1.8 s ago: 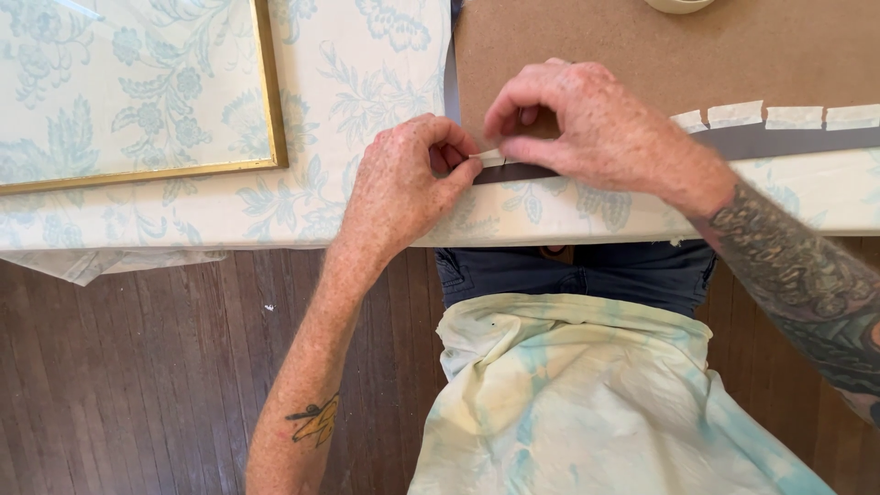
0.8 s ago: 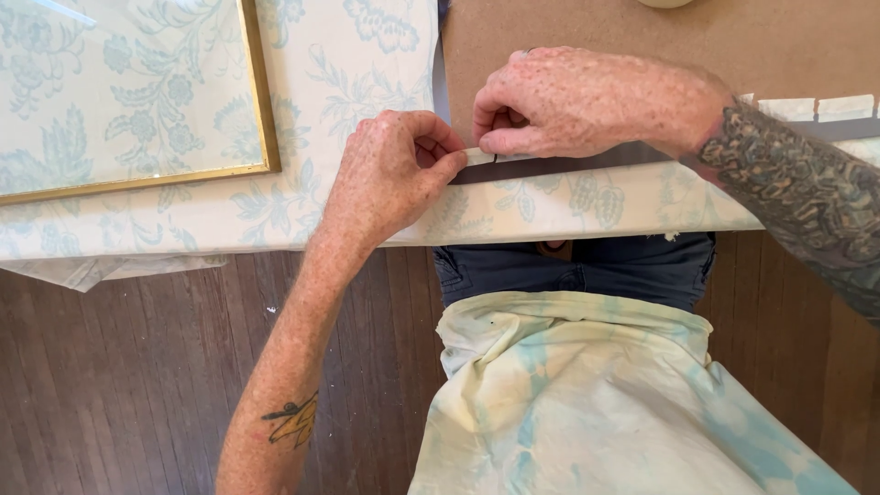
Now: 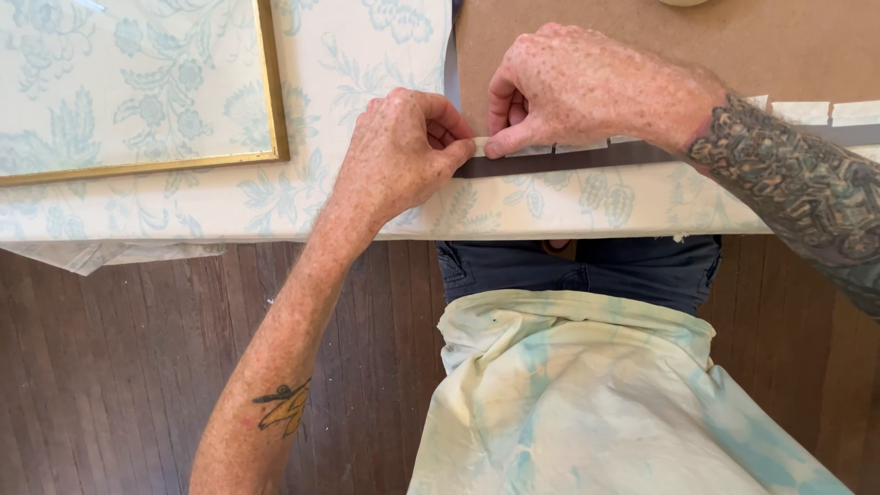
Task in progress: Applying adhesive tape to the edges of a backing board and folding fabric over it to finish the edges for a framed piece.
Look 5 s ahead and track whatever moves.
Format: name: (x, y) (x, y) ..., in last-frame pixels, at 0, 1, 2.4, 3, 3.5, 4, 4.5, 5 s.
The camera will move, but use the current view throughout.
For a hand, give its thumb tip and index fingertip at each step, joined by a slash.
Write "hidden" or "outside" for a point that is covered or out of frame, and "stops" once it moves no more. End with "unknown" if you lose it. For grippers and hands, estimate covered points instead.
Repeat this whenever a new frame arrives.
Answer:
left hand: (466, 147)/(467, 150) (466, 146)/(467, 150) (468, 151)/(446, 116) (467, 156)/(437, 123) (533, 216)/(484, 146) (533, 219)/(488, 161) (522, 220)/(489, 171) (528, 206)/(494, 160)
right hand: (494, 150)/(511, 145) (487, 137)/(521, 139) (494, 159)/(517, 124) (504, 151)/(523, 115) (538, 170)/(501, 134) (492, 135)/(512, 142) (475, 156)/(492, 155) (487, 139)/(511, 141)

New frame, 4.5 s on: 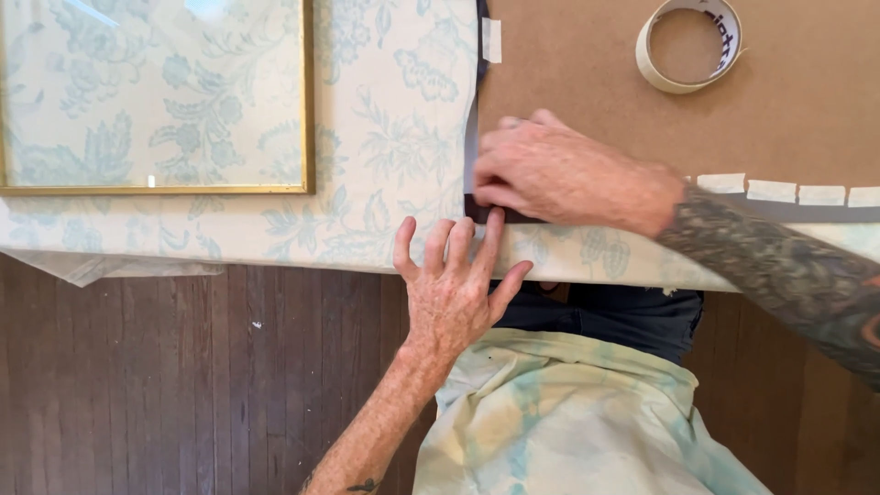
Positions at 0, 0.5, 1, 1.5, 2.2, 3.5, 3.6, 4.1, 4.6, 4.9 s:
fabric-wrapped brown backing board: (681, 102) (681, 102) (681, 102) (681, 102) (681, 102) (681, 102) (681, 102) (681, 102) (681, 102) (711, 51)
roll of masking tape: (687, 45) (687, 45) (687, 45) outside outside stops
left hand: (525, 265)/(497, 218) (532, 253)/(504, 209) (555, 235)/(551, 204) (579, 222)/(590, 201) (628, 297)/(630, 281) (488, 231)/(448, 180) (492, 231)/(451, 168) (480, 237)/(457, 198) (500, 205)/(445, 135) (517, 115)/(460, 76)
right hand: (485, 204)/(500, 204) (497, 190)/(518, 192) (733, 108)/(749, 49) outside outside outside outside outside outside outside

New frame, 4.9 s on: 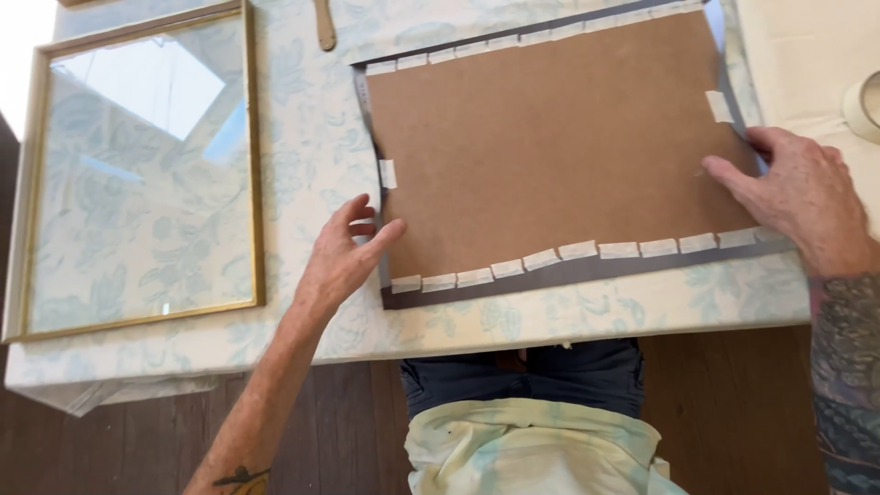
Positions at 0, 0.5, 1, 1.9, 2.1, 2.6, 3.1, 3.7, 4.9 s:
fabric-wrapped brown backing board: (557, 151) (555, 156) (554, 137) outside outside outside (564, 5) (537, 138) (521, 160)
left hand: (398, 222)/(366, 197) (368, 197)/(371, 194) (311, 173)/(315, 158) outside outside outside outside (399, 93)/(408, 101) (465, 329)/(457, 293)
right hand: (703, 162)/(743, 132) (753, 151)/(753, 133) (804, 139)/(807, 109) outside outside outside unknown

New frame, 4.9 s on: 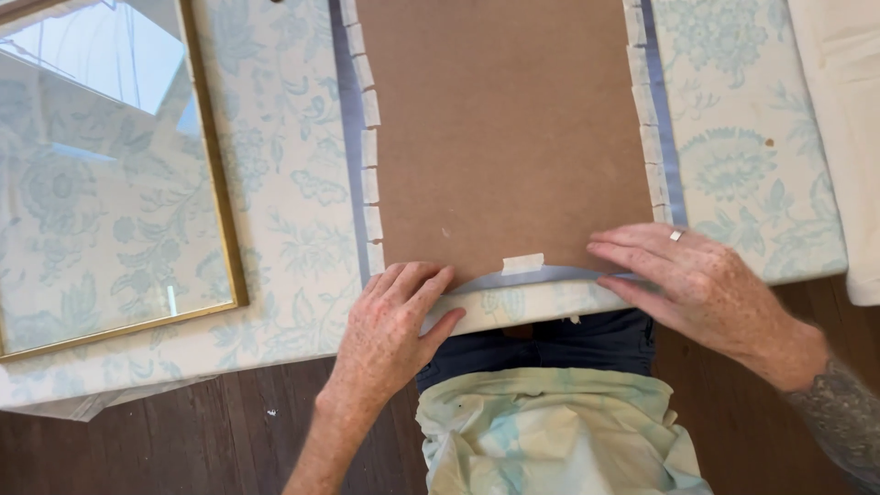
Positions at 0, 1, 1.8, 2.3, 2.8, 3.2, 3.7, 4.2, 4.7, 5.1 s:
roll of masking tape: outside outside outside outside outside outside (631, 233) (559, 254) (520, 225) (512, 216)
left hand: (459, 309)/(447, 272) (413, 306)/(412, 297) (381, 312)/(375, 296) (382, 318)/(367, 311) (503, 298)/(498, 265) (542, 296)/(540, 272) (595, 268)/(582, 216) (509, 229)/(532, 202) (546, 260)/(522, 202) (516, 233)/(537, 195)
right hand: (601, 291)/(588, 248) (648, 277)/(650, 267) (652, 270)/(654, 259) (658, 268)/(663, 253) unknown

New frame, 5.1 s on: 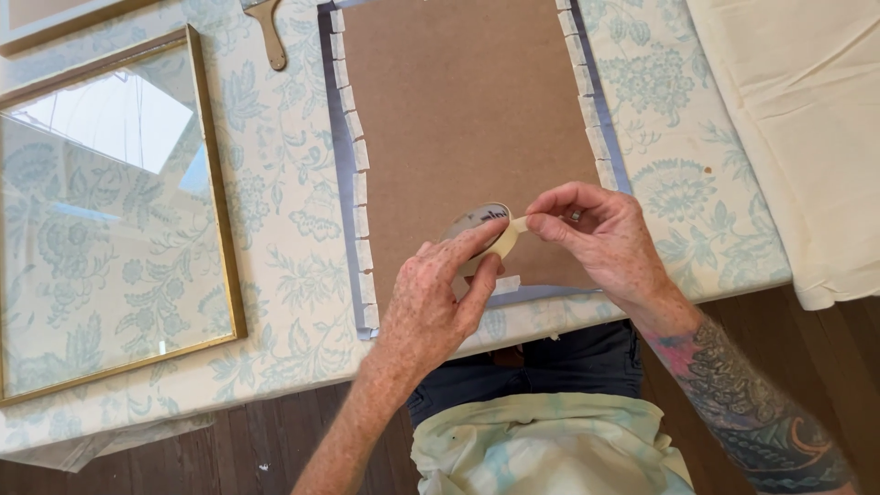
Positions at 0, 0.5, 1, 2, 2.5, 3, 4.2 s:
roll of masking tape: (483, 235) (488, 257) (497, 260) (425, 191) (434, 194) stops
short strip of masking tape: (520, 224) (530, 241) (530, 246) (581, 242) (576, 289) (543, 288) (540, 288)
left hand: (494, 256)/(509, 222) (506, 253)/(512, 240) (517, 254)/(518, 249) (451, 207)/(467, 175) (479, 238)/(481, 201) (543, 293)/(539, 265) (514, 271)/(522, 267)
right hand: (528, 221)/(532, 211) (551, 238)/(559, 216) (534, 251)/(534, 233) (584, 256)/(589, 226) (586, 296)/(583, 288) (549, 300)/(550, 274) (553, 288)/(553, 279)

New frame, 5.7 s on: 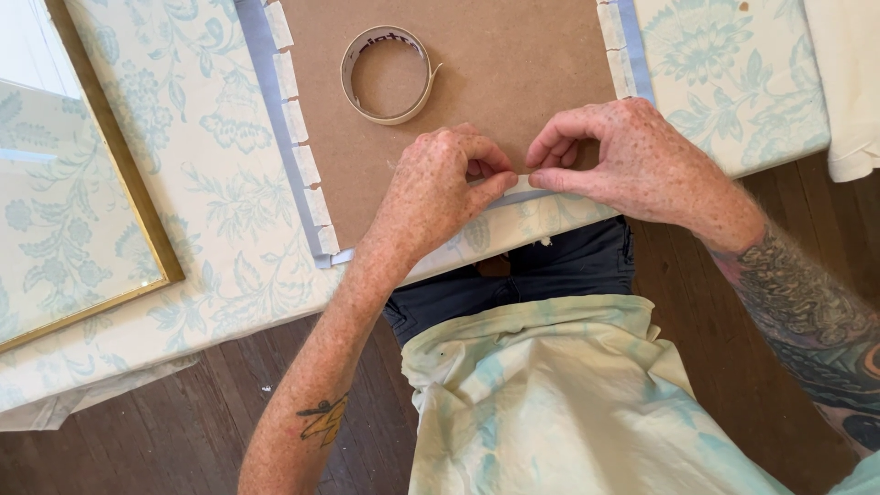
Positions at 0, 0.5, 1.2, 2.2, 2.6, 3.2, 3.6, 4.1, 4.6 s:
left hand: (513, 177)/(509, 182) (513, 185)/(504, 182) (486, 190)/(508, 176) (495, 173)/(519, 180) (511, 188)/(506, 191) (504, 186)/(499, 184) stops
right hand: (531, 182)/(534, 173) (530, 187)/(534, 170) (547, 183)/(530, 164) (530, 196)/(546, 187) (529, 190)/(549, 183) (522, 196)/(542, 184) (526, 200)/(551, 183) (525, 195)/(555, 176) (520, 192)/(553, 175)

